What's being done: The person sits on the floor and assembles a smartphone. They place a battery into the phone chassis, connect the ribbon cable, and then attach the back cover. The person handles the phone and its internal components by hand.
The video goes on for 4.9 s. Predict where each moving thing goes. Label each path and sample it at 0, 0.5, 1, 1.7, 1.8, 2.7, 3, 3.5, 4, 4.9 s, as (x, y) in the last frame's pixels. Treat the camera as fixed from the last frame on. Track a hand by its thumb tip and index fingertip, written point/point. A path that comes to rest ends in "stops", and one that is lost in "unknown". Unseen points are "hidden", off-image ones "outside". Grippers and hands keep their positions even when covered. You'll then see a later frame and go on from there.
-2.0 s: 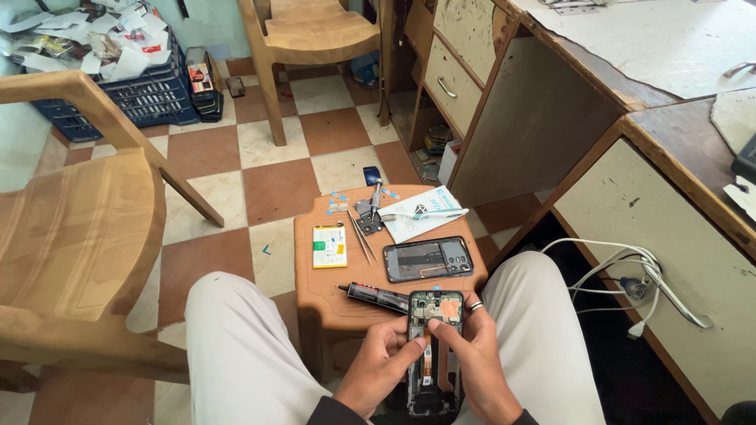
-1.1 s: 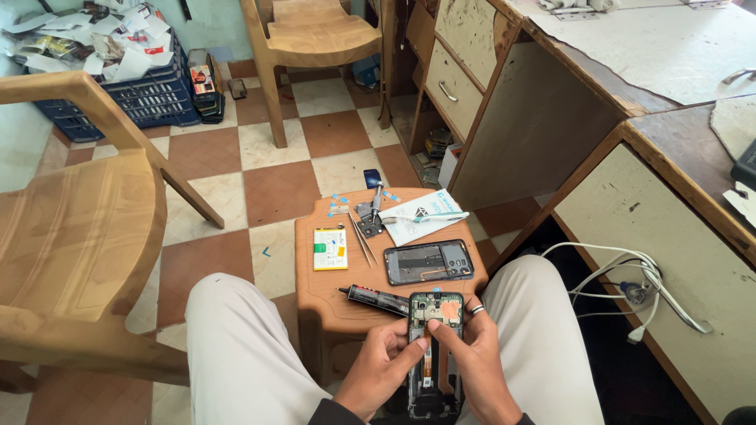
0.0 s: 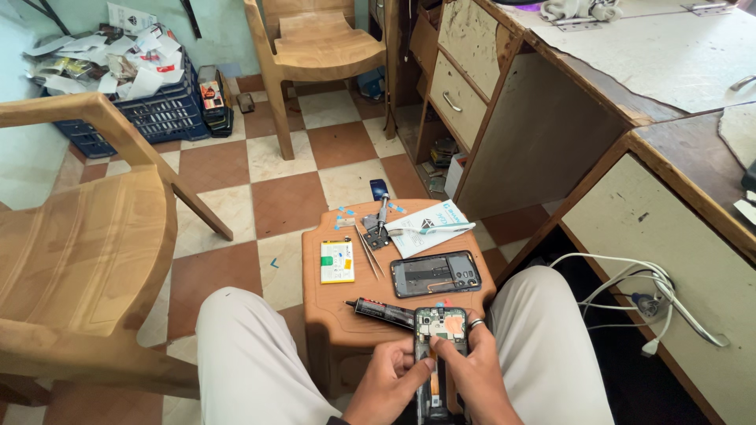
opened smartphone chassis: (442, 366) (436, 360) (436, 360) (436, 365) (434, 363) (345, 340) (344, 341) (348, 345) stops
left hand: (433, 362)/(440, 358) (429, 375)/(434, 342) (430, 376)/(435, 345) (431, 377)/(435, 354) (428, 375)/(433, 355) (328, 331)/(333, 324) (328, 332)/(336, 325) stops
right hand: (435, 336)/(448, 312) (429, 345)/(442, 312) (423, 355)/(438, 317) (427, 350)/(431, 335) (424, 350)/(428, 335) (339, 261)/(343, 251) (331, 254)/(334, 251) (339, 249)/(345, 251) (352, 252)/(355, 251) (362, 292)/(358, 284)

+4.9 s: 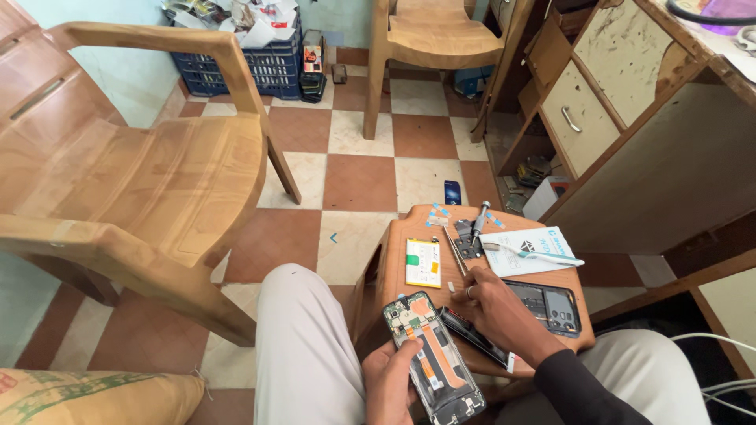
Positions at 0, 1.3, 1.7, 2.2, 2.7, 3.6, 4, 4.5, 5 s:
opened smartphone chassis: (433, 359) (434, 358) (454, 369) (456, 368) (457, 367) (454, 362) (461, 361) (459, 358) (457, 352)
yellow-edged phone battery: (423, 262) (478, 297) (474, 351) (473, 350) (476, 352) (466, 366) (467, 365) (458, 361) (458, 360)
left hand: (416, 341)/(427, 333) (430, 373)/(436, 338) (443, 391)/(456, 348) (444, 390)/(460, 346) (446, 387)/(457, 345) (449, 400)/(452, 342) (458, 409)/(458, 343) (455, 406)/(455, 337) (456, 403)/(453, 333)
right hand: (458, 306)/(454, 295) (483, 313)/(476, 317) (482, 365)/(483, 345) (484, 362)/(489, 335) (485, 363)/(487, 339) (480, 375)/(473, 358) (487, 366)/(472, 357) (487, 355)/(462, 346) (488, 356)/(479, 346)

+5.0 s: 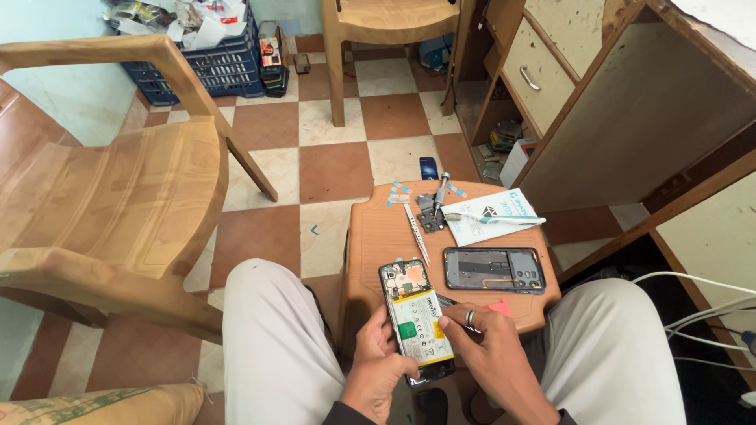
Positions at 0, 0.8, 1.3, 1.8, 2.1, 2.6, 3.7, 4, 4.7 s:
opened smartphone chassis: (416, 321) (416, 319) (417, 320) (417, 317) (420, 318) (433, 331) (438, 334) (437, 335) (428, 326)
yellow-edged phone battery: (422, 328) (419, 330) (420, 331) (390, 344) (392, 345) (405, 350) (408, 351) (410, 352) (404, 350)
blue adhesive backing film: hidden hidden hidden (394, 343) (392, 344) (405, 350) (408, 352) (410, 356) (402, 354)
left hand: (416, 369)/(412, 303) (416, 327)/(415, 300) (418, 325)/(418, 303) (378, 297)/(405, 314) (375, 303)/(401, 314) (389, 307)/(409, 313) (412, 319)/(424, 319) (406, 313)/(423, 317) (385, 310)/(402, 318)
right hand: (442, 320)/(435, 312) (440, 327)/(442, 323) (442, 328)/(445, 326) (397, 379)/(400, 335) (404, 364)/(404, 326) (424, 326)/(414, 301) (432, 325)/(423, 307) (427, 324)/(428, 317) (420, 340)/(417, 330)

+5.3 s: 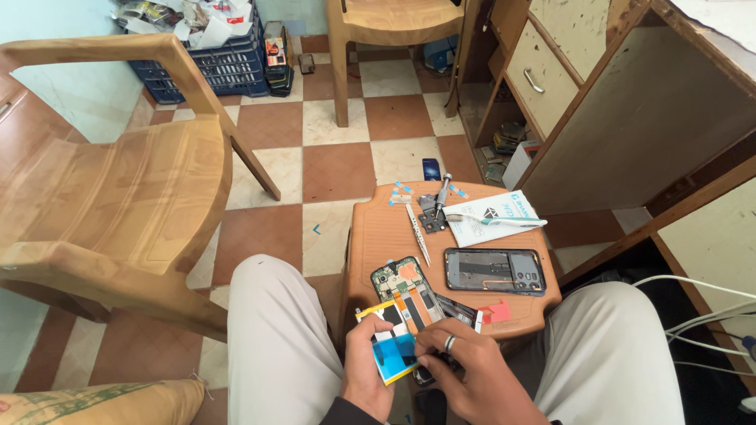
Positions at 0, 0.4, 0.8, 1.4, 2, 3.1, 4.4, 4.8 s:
opened smartphone chassis: (415, 319) (413, 319) (410, 317) (403, 314) (395, 303) (410, 304) (415, 314) (419, 318)
yellow-edged phone battery: (390, 341) (389, 342) (386, 339) (380, 337) (371, 332) (388, 333) (423, 320) (426, 326)
blue adhesive backing film: (396, 354) (400, 358) (405, 362) (442, 371) hidden hidden hidden hidden
left hand: (383, 321)/(400, 317) (386, 332)/(399, 318) (381, 331)/(396, 314) (375, 329)/(388, 310) (361, 317)/(372, 298) (354, 298)/(387, 293) (414, 348)/(416, 301) (428, 359)/(418, 301)
right hand: (425, 365)/(420, 350) (439, 370)/(435, 363) (453, 371)/(449, 362) (485, 344)/(483, 343) (492, 350)/(495, 341) (402, 377)/(388, 343) (442, 327)/(442, 298) (440, 332)/(444, 321)

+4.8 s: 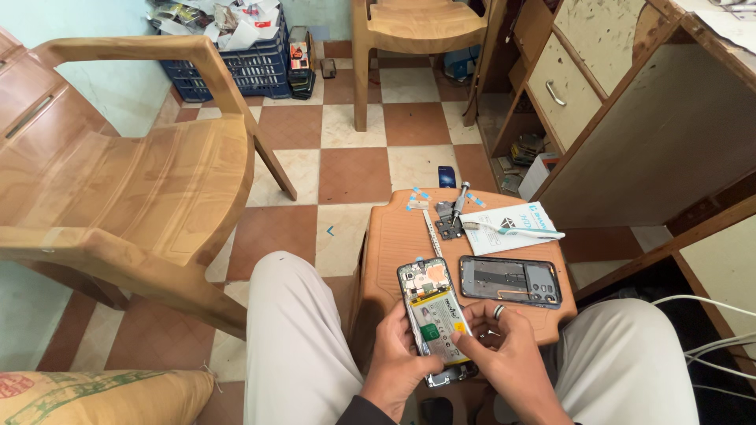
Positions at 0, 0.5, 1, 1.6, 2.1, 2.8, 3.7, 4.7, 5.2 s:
opened smartphone chassis: (436, 321) (438, 320) (434, 320) (434, 318) (431, 320) (436, 322) (446, 327) (464, 340) (468, 348)
yellow-edged phone battery: (442, 329) (445, 327) (440, 329) (439, 328) (435, 329) (440, 334) (447, 339) (465, 352) (469, 359)
left hand: (443, 362)/(435, 304) (447, 372)/(434, 300) (446, 374)/(431, 296) (447, 370)/(431, 295) (447, 361)/(432, 299) (444, 353)/(436, 305) (442, 343)/(443, 303) (465, 356)/(462, 313) (467, 363)/(469, 322)
right hand: (456, 336)/(460, 325) (453, 340)/(476, 294) (445, 345)/(470, 294) (445, 344)/(465, 284) (444, 351)/(466, 275) (465, 334)/(468, 266) (462, 331)/(474, 293) (482, 312)/(478, 308) (488, 317)/(483, 322)

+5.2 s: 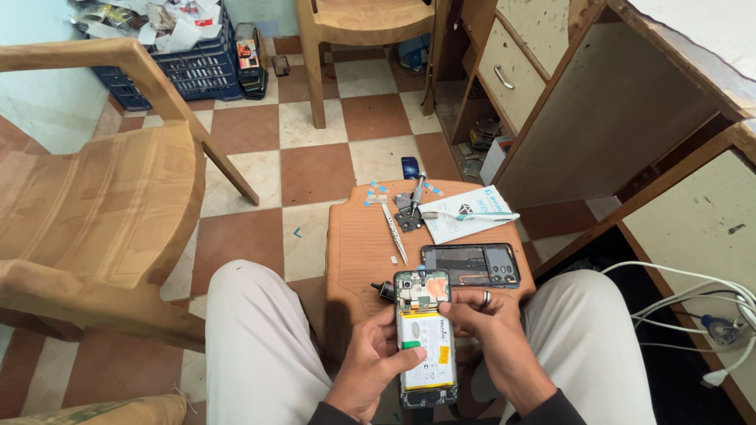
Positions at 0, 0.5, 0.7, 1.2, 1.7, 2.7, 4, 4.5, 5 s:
opened smartphone chassis: (425, 338) (426, 340) (423, 337) (424, 336) (426, 330) (379, 295) (396, 323) (418, 340) (416, 341)
yellow-edged phone battery: (426, 349) (426, 351) (424, 349) (424, 347) (426, 339) (381, 298) hidden hidden hidden
left hand: (424, 353)/(426, 312) (424, 355)/(427, 316) (421, 352)/(422, 310) (432, 361)/(425, 306) (431, 375)/(419, 292) (397, 328)/(371, 271) (389, 282)/(395, 277) (424, 307)/(424, 301) (419, 304)/(423, 298)
right hand: (443, 305)/(439, 310) (444, 303)/(443, 314) (439, 302)/(435, 309) (438, 300)/(436, 309) (444, 297)/(438, 298) (425, 324)/(418, 316) (437, 312)/(432, 290) (446, 339)/(413, 265) (443, 339)/(406, 265)

